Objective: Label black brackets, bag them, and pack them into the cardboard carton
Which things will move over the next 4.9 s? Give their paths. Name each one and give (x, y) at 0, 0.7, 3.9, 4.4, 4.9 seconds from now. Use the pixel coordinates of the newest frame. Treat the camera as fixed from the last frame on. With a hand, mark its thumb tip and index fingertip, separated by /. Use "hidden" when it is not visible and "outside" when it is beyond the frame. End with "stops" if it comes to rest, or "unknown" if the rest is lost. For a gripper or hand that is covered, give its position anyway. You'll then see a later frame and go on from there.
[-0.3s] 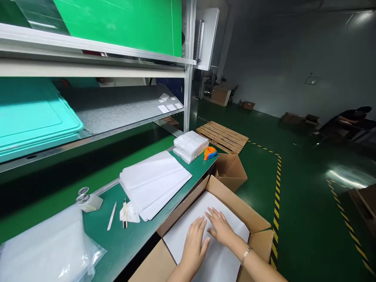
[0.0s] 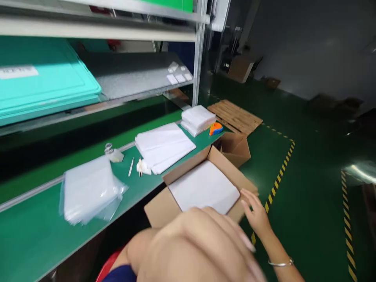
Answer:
slim white utility knife: (140, 168) (140, 168) hidden (234, 148) (234, 155)
left hand: (167, 241)/(196, 227) outside/(314, 255) (228, 209)/(230, 210) (246, 202)/(236, 194) (232, 165)/(229, 166)
right hand: (243, 202)/(239, 192) (317, 272)/(303, 257) unknown

